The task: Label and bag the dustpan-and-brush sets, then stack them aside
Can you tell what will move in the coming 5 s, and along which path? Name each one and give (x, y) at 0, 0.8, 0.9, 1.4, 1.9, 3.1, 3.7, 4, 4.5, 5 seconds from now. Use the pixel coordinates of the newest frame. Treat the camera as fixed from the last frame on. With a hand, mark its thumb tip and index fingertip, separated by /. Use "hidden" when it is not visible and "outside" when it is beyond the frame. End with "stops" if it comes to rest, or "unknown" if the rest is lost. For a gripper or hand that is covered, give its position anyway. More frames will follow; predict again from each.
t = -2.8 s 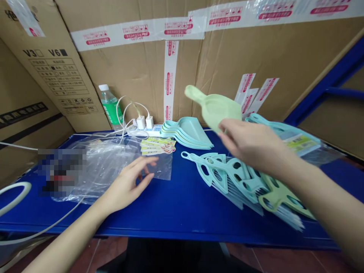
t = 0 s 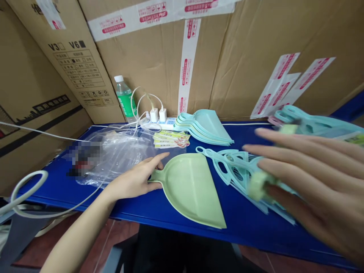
light green dustpan: (191, 187) (188, 197) (189, 197) (186, 193) (186, 192) (189, 190) (188, 191) (188, 190) (188, 190) (184, 190)
light green hand brush with grey bristles: hidden (185, 195) (185, 195) (183, 192) (181, 189) (184, 185) (184, 185) (185, 185) (185, 185) (181, 186)
left hand: (160, 183)/(170, 154) (160, 183)/(165, 149) (160, 183)/(165, 149) (161, 184)/(168, 172) (160, 169)/(168, 165) (164, 175)/(167, 179) (164, 176)/(165, 177) (161, 174)/(164, 175) (159, 170)/(160, 172) (151, 154)/(157, 155)

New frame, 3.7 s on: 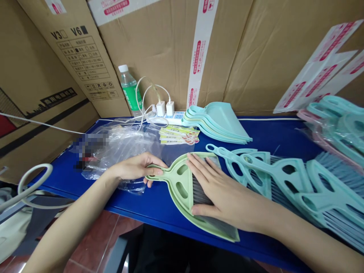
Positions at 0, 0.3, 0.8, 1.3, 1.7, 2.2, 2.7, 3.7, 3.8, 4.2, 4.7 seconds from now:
yellow-green printed label card: (180, 134) (180, 134) (180, 134) (180, 134) (180, 134) (178, 134) (180, 133) (191, 154) (197, 160) (203, 175) (204, 188)
left hand: (170, 175)/(170, 176) (166, 174)/(170, 174) (164, 169)/(165, 171) (155, 150)/(163, 152) (148, 150)/(158, 149) (144, 142)/(148, 149) (118, 132)/(130, 145) (149, 150)/(159, 152) (157, 156)/(164, 156) (164, 179)/(172, 171) (166, 175)/(173, 173)
right hand: (185, 209)/(184, 161) (188, 205)/(184, 160) (191, 212)/(188, 161) (208, 153)/(197, 150) (213, 144)/(206, 147) (201, 139)/(200, 142) (186, 143)/(188, 138) (202, 167)/(190, 166) (204, 182)/(193, 181) (210, 202)/(189, 203) (201, 208)/(194, 162)

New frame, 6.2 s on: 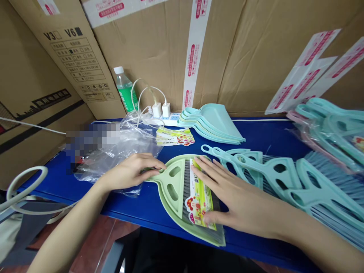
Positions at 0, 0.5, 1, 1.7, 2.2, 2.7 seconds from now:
light green dustpan: (187, 196) (188, 195) (188, 195) (187, 195) (191, 179) (202, 167)
light green hand brush with grey bristles: (181, 190) (181, 190) (181, 190) (181, 189) (184, 174) (194, 163)
yellow-green printed label card: (201, 193) (201, 192) (201, 192) (201, 192) (203, 176) (213, 164)
left hand: (161, 173)/(168, 173) (160, 173)/(167, 173) (159, 173)/(168, 174) (161, 183)/(172, 162) (158, 174)/(168, 150) (151, 150)/(153, 141)
right hand: (198, 218)/(190, 166) (201, 176)/(198, 165) (204, 168)/(201, 154) (202, 178)/(199, 153) (203, 169)/(199, 143) (207, 161)/(199, 144)

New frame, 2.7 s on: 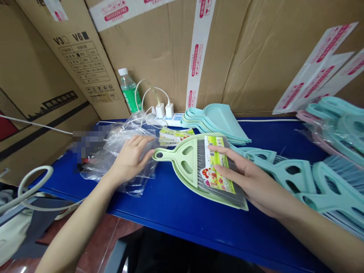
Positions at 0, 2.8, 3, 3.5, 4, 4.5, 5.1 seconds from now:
light green dustpan: (206, 168) hidden (229, 180) (201, 182) (201, 183) (197, 185) (199, 183)
light green hand brush with grey bristles: (197, 164) hidden (216, 175) (193, 178) (193, 179) (191, 183) (190, 178)
yellow-green printed label card: (217, 165) hidden (241, 173) (213, 177) (214, 179) (205, 170) (209, 185)
clear plastic bag: (125, 155) (150, 170) (151, 171) (146, 170) (145, 173) stops
left hand: (154, 150)/(156, 141) (170, 172)/(170, 172) (171, 173)/(172, 174) (176, 175)/(178, 178) (163, 167)/(169, 161) (168, 180)/(177, 165) (168, 178)/(176, 165)

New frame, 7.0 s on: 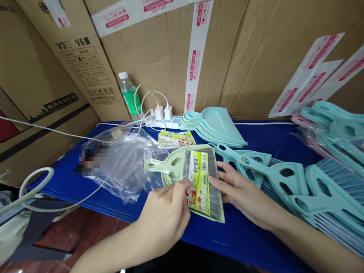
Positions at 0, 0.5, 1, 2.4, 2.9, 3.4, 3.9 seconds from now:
light green dustpan: (191, 180) (192, 183) (192, 182) (188, 188) (182, 185) stops
light green hand brush with grey bristles: (184, 172) (184, 178) (185, 178) (183, 181) (177, 178) stops
yellow-green printed label card: (198, 182) (200, 186) (200, 184) (198, 192) (190, 188) (192, 190) (194, 189)
clear plastic bag: (156, 177) (156, 185) (159, 186) (188, 195) stops
left hand: (183, 197)/(194, 189) (135, 163)/(135, 167) (146, 176)/(153, 165) (154, 169)/(163, 163) (150, 169)/(158, 163) (157, 176)/(161, 166) (158, 178)/(160, 170)
right hand: (205, 172)/(200, 159) (204, 173)/(199, 161) (204, 173)/(200, 161) (216, 189)/(207, 178) (215, 194)/(217, 196) (214, 191)/(205, 184) (210, 187)/(202, 180)

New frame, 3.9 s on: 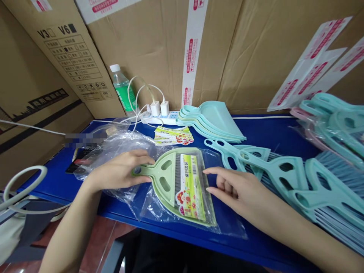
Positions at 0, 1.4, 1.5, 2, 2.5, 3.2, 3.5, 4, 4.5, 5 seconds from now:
light green dustpan: (180, 184) (178, 187) (177, 189) (179, 174) (179, 166) (182, 166) (185, 167) stops
light green hand brush with grey bristles: (175, 178) (173, 179) (172, 178) (177, 167) (179, 160) (181, 160) (183, 161) stops
yellow-green printed label card: (191, 187) (186, 189) (182, 191) (182, 179) (178, 173) (183, 174) stops
clear plastic bag: (186, 191) (184, 197) (182, 200) (183, 187) (183, 178) (184, 178) stops
left hand: (154, 177)/(156, 168) (153, 168)/(162, 161) (153, 163)/(163, 159) (159, 144)/(166, 146) (174, 142)/(181, 142) (167, 193)/(170, 189) (163, 185)/(168, 187) (161, 189)/(166, 188) (165, 187)/(166, 187) (166, 187)/(162, 190)
right hand: (208, 185)/(199, 177) (220, 171)/(202, 168) (221, 172)/(198, 165) (215, 173)/(206, 176) (214, 181)/(208, 187) (212, 179)/(207, 188) (214, 181)/(211, 195) (203, 185)/(203, 193) (199, 182)/(198, 190) (201, 183)/(199, 194)

